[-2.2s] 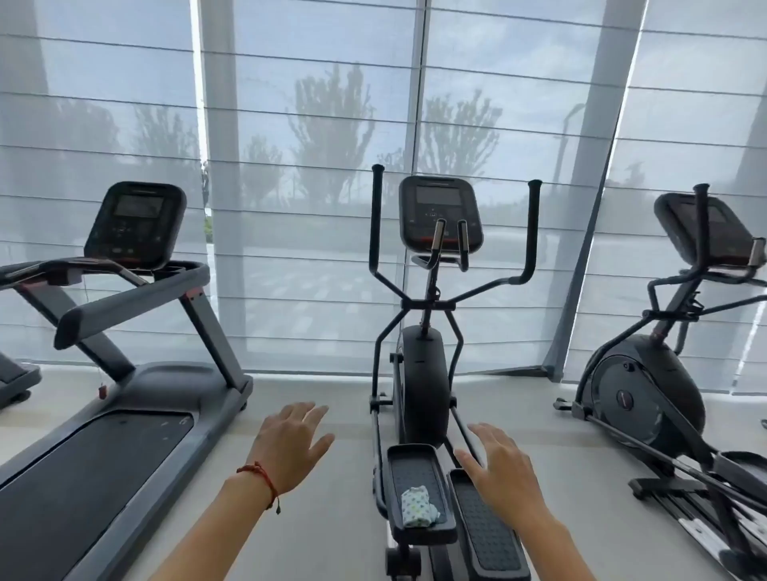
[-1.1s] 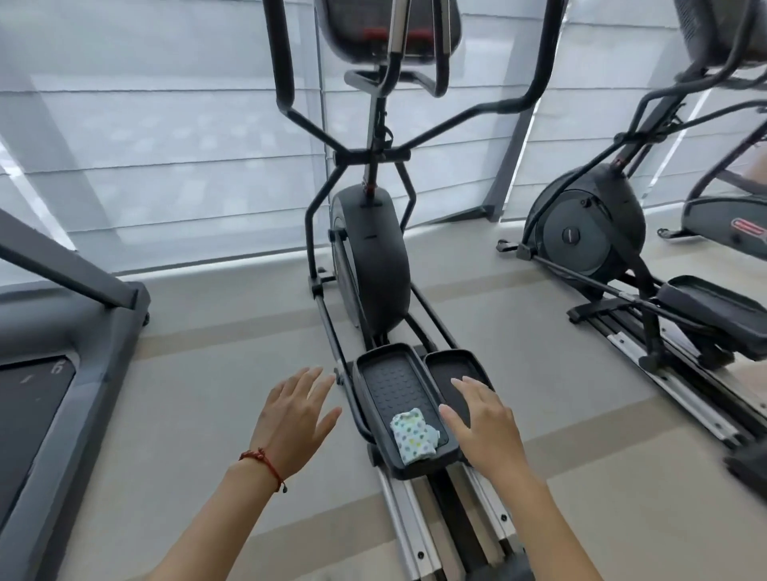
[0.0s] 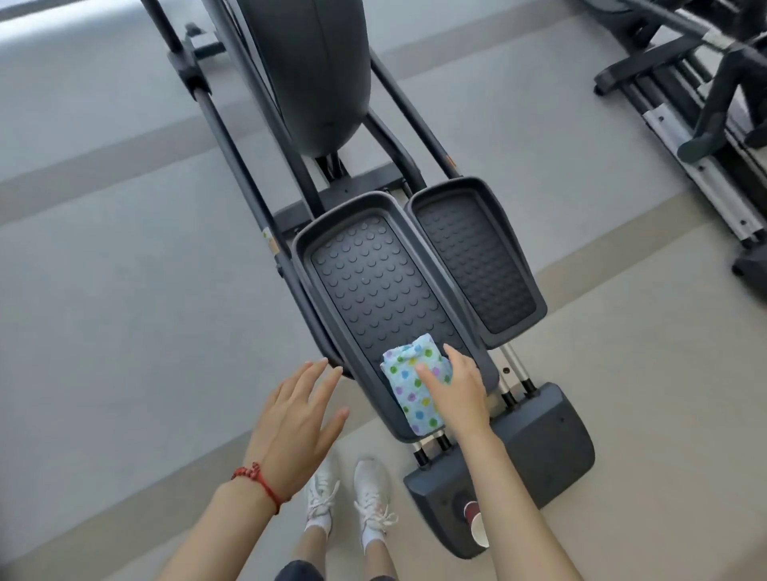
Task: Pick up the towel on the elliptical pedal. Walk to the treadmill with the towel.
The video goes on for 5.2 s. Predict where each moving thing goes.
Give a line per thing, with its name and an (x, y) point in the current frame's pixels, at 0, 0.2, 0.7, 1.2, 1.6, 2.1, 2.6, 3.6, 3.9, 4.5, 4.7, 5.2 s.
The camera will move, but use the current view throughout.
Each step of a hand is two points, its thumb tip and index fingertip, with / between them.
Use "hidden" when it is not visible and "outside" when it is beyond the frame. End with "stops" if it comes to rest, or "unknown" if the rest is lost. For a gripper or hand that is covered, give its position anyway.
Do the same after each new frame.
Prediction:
folded polka-dot towel: (418, 382) (415, 382) (408, 390) (394, 403) (253, 489) hidden hidden hidden hidden hidden hidden hidden
left hand: (346, 388)/(336, 374) (346, 399)/(332, 391) (333, 404)/(320, 399) (289, 442)/(278, 420) outside/(51, 546) unknown
right hand: (418, 364)/(444, 344) (404, 363)/(436, 353) (391, 370)/(410, 382) (372, 378)/(390, 373) (219, 445)/(251, 416) unknown

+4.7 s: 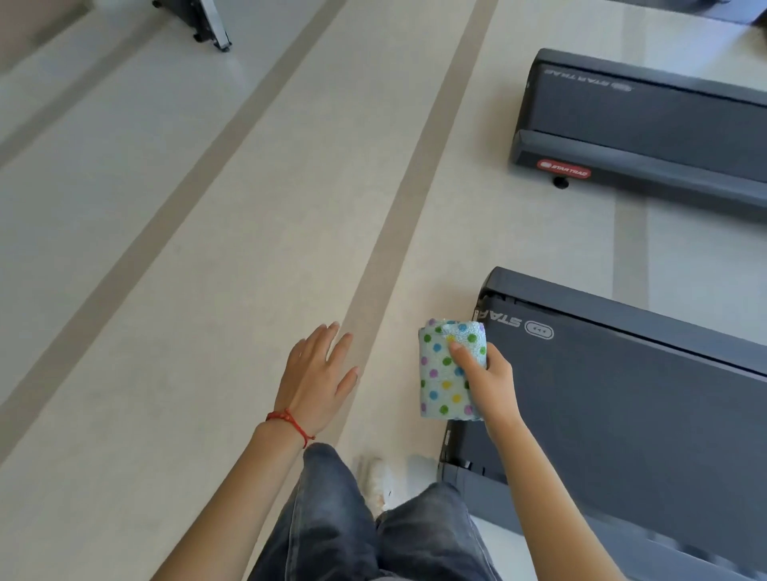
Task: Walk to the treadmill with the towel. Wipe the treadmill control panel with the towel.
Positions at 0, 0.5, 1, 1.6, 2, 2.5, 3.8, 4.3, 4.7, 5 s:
folded polka-dot towel: (452, 370) (459, 206) (521, 118) (618, 51) (683, 51) outside outside outside hidden hidden
left hand: (352, 364)/(342, 344) (390, 186)/(383, 186) (465, 99)/(455, 106) (574, 32)/(566, 42) (659, 23)/(660, 31) outside outside outside unknown
right hand: (452, 343)/(455, 347) (463, 187)/(464, 191) (528, 102)/(526, 111) (629, 40)/(628, 44) (702, 44)/(699, 50) outside outside outside unknown

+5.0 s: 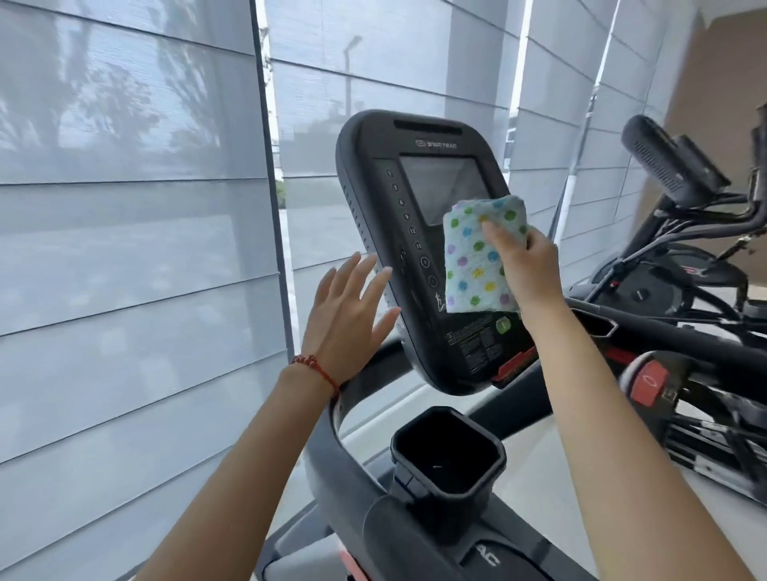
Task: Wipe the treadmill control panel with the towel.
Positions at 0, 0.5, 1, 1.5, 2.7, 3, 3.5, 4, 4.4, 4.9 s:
folded polka-dot towel: (484, 254) (470, 188) (438, 189) (461, 173) (490, 181) (474, 189) (442, 194) (431, 151) (482, 156) (422, 161)
left hand: (392, 303)/(379, 276) (414, 215)/(399, 196) (410, 219)/(394, 199) (409, 218)/(396, 195) (407, 217)/(396, 197) (408, 216)/(397, 197) (406, 217)/(395, 197) (396, 207)/(384, 185) stops
right hand: (482, 219)/(490, 229) (470, 162)/(473, 169) (425, 167)/(444, 173) (454, 158)/(468, 160) (484, 165)/(495, 174) (465, 174)/(474, 182) (432, 177)/(441, 178) (425, 136)/(435, 144) (480, 138)/(489, 148) (411, 146)/(418, 152)

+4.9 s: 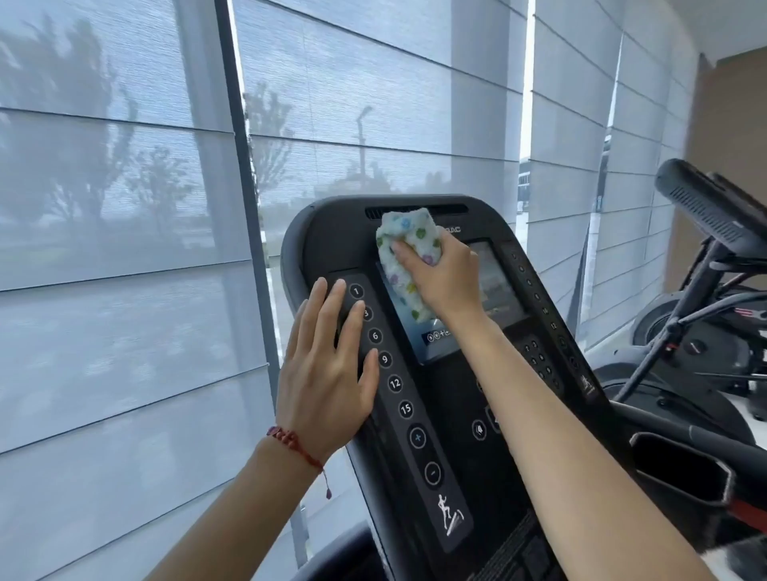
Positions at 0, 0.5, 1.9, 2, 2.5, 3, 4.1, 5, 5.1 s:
folded polka-dot towel: (410, 260) (390, 344) (433, 476) (432, 468) (494, 400) (542, 391) (594, 419) (608, 440) (617, 428)
left hand: (367, 340)/(352, 303) (314, 302)/(304, 261) (365, 422)/(355, 362) (380, 434)/(372, 375) (393, 443)/(382, 389) (404, 458)/(395, 403) (409, 459)/(394, 404) (410, 444)/(395, 395) (411, 443)/(395, 394)
right hand: (391, 242)/(405, 246) (370, 313)/(396, 315) (418, 448)/(439, 440) (417, 440)/(439, 436) (474, 371)/(491, 380) (531, 366)/(543, 371) (583, 394)/(593, 403) (604, 412)/(611, 425) (614, 400)/(620, 417)

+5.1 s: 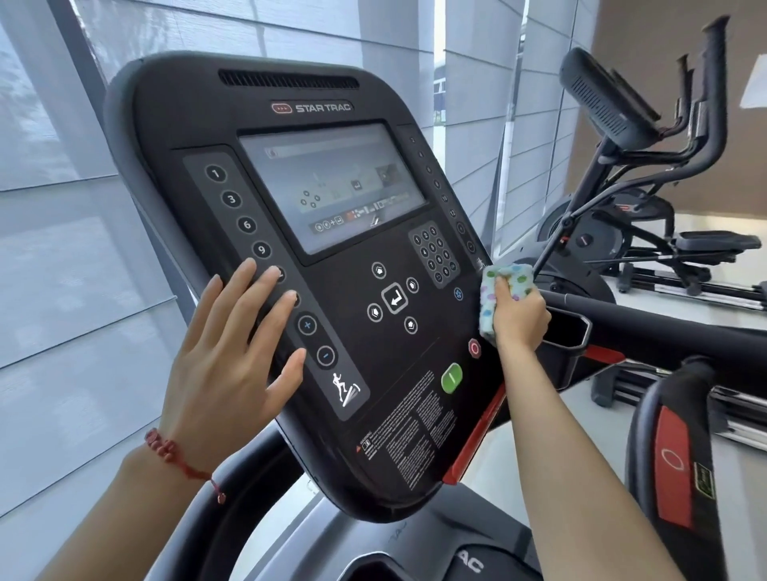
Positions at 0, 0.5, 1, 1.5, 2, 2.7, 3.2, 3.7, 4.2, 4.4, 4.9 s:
folded polka-dot towel: (505, 298) (463, 260) (485, 238) (431, 145) (429, 142) (427, 237) (355, 292) (266, 401) outside hidden hidden
left hand: (298, 329)/(280, 285) (294, 316)/(275, 274) (251, 249)/(225, 206) (254, 248)/(230, 206) (254, 249)/(230, 206) (253, 251)/(233, 207) (246, 306)/(220, 258) (29, 530)/(2, 448) unknown
right hand: (502, 274)/(508, 289) (457, 232)/(465, 248) (483, 217)/(491, 238) (428, 120)/(437, 141) (423, 117)/(434, 137) (414, 210)/(424, 220) (329, 263)/(350, 266) (218, 362)/(259, 356) unknown

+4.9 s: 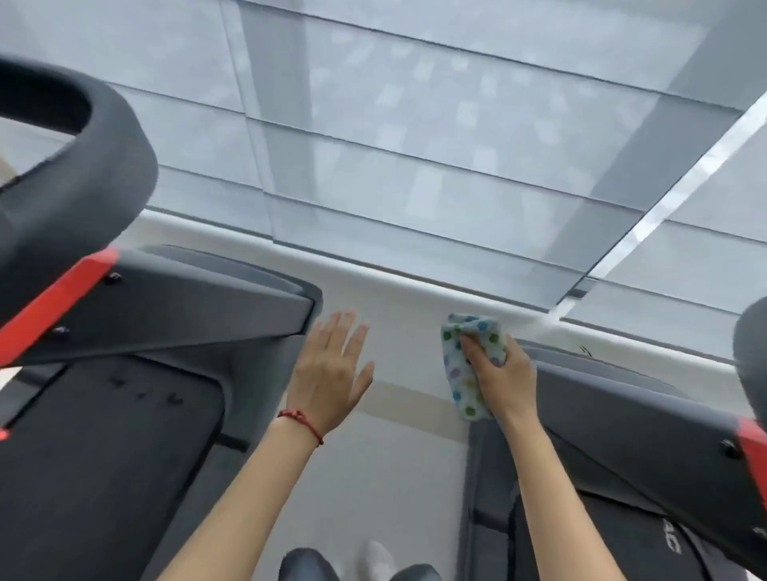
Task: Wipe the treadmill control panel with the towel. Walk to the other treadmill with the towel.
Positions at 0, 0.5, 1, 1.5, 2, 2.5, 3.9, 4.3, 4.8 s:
folded polka-dot towel: (472, 363) (372, 425) outside hidden hidden hidden hidden hidden hidden
left hand: (369, 357)/(358, 326) (278, 501)/(254, 483) outside unknown
right hand: (462, 335)/(469, 339) (353, 412)/(357, 409) outside unknown

